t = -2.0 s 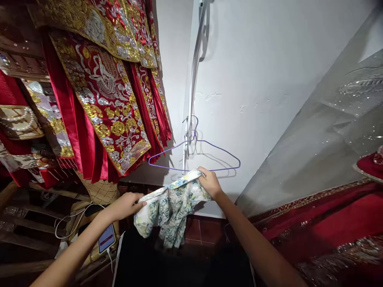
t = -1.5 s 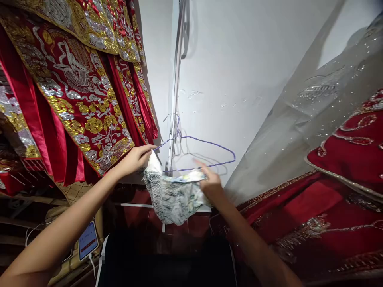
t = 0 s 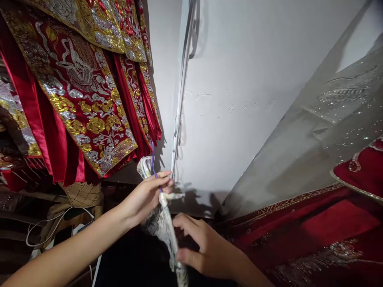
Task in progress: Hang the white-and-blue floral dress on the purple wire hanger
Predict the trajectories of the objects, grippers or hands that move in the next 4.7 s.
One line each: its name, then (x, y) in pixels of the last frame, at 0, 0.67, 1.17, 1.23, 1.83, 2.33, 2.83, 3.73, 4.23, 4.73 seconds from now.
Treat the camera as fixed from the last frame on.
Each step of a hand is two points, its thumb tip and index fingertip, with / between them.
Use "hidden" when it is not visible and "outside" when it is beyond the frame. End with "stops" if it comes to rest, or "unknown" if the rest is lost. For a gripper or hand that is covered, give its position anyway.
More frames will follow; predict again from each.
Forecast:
white-and-blue floral dress: (165, 219) (159, 206) (175, 194) (176, 191) (173, 185) (170, 189) (177, 192) (179, 181) (186, 196) (167, 193)
purple wire hanger: (157, 179) (158, 152) (164, 143) (165, 138) (174, 153) (174, 153) (174, 153) (174, 153) (182, 154) (178, 153)
left hand: (169, 180)/(174, 175) (125, 162)/(123, 152) (171, 193)/(172, 190) (170, 190)/(172, 189) (164, 210)/(158, 208) (172, 190)/(162, 188) (176, 166)/(167, 160) (178, 188)/(169, 182) (157, 151)/(155, 151) (138, 156)/(134, 158)

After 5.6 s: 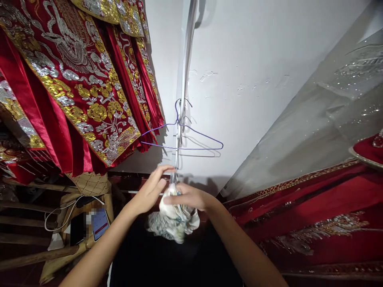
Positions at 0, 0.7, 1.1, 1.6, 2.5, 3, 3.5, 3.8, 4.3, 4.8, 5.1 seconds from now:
white-and-blue floral dress: (175, 217) (176, 192) (174, 181) (183, 177) (193, 174) (164, 220) (181, 192) (180, 180) (172, 178) stops
purple wire hanger: (181, 134) (181, 134) (197, 141) (185, 135) (183, 126) (168, 174) (196, 145) (183, 134) (184, 140) stops
left hand: (168, 184)/(177, 178) (142, 177)/(142, 179) (151, 150)/(161, 140) (142, 141)/(144, 139) (155, 134)/(156, 133) (180, 156)/(186, 160) unknown
right hand: (168, 199)/(169, 201) (198, 161)/(196, 164) (209, 169)/(199, 156) (234, 156)/(233, 157) (240, 122)/(226, 126) (197, 170)/(194, 156) (236, 155)/(230, 158) (226, 144)/(219, 149) (190, 190)/(185, 197) (183, 195)/(180, 205) (178, 190)/(178, 192)

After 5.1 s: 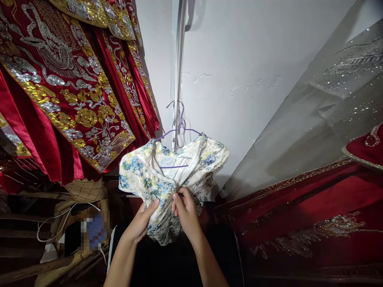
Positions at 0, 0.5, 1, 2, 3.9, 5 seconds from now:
white-and-blue floral dress: (169, 183) (167, 182) (180, 171) (174, 176) (177, 228) (171, 203)
left hand: (159, 199)/(161, 193) (151, 194)/(147, 191) (172, 197)/(176, 205) (179, 202)/(177, 212) (179, 198)/(183, 196) (138, 189)/(143, 191)
right hand: (174, 194)/(174, 197) (176, 198)/(179, 211) (172, 204)/(173, 215) (186, 145)/(183, 155) unknown

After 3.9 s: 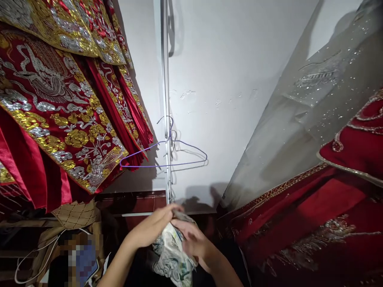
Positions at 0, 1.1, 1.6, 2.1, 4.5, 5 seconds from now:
white-and-blue floral dress: (174, 251) (167, 221) (160, 208) (163, 219) (184, 200) (181, 203)
purple wire hanger: (168, 153) (168, 153) (168, 153) (183, 161) (173, 152) (172, 148)
left hand: (174, 215)/(179, 213) (132, 209)/(137, 210) (124, 165)/(125, 166) (148, 163)/(153, 157) (142, 163)/(141, 168) (137, 161)/(139, 158)

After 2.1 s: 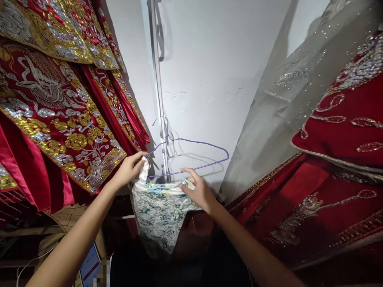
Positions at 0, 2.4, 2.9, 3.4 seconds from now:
white-and-blue floral dress: (162, 211) (181, 193) (177, 195) (184, 180)
purple wire hanger: (177, 155) (167, 148) (168, 145) (184, 133)
left hand: (145, 160)/(150, 155) (140, 161)/(139, 166) (135, 159)/(137, 157) (151, 139)/(151, 136)

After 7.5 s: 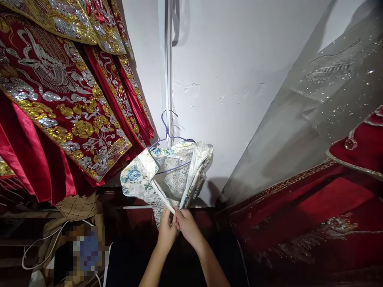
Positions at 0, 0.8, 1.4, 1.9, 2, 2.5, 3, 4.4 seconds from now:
white-and-blue floral dress: (171, 177) (179, 186) (175, 188) (176, 185) (178, 185) (173, 182) (175, 189) (168, 209)
left hand: (176, 215)/(177, 205) (176, 228)/(177, 234) (189, 236)/(188, 243) (181, 247)/(180, 255) (180, 249)/(181, 256) (165, 244)/(167, 251) (177, 247)/(178, 256) (174, 229)/(174, 228)
right hand: (174, 204)/(175, 222) (179, 216)/(178, 227) (189, 224)/(189, 233) (180, 241)/(183, 256) (179, 243)/(182, 258) (166, 240)/(167, 253) (178, 241)/(178, 252) (177, 165)/(176, 173)

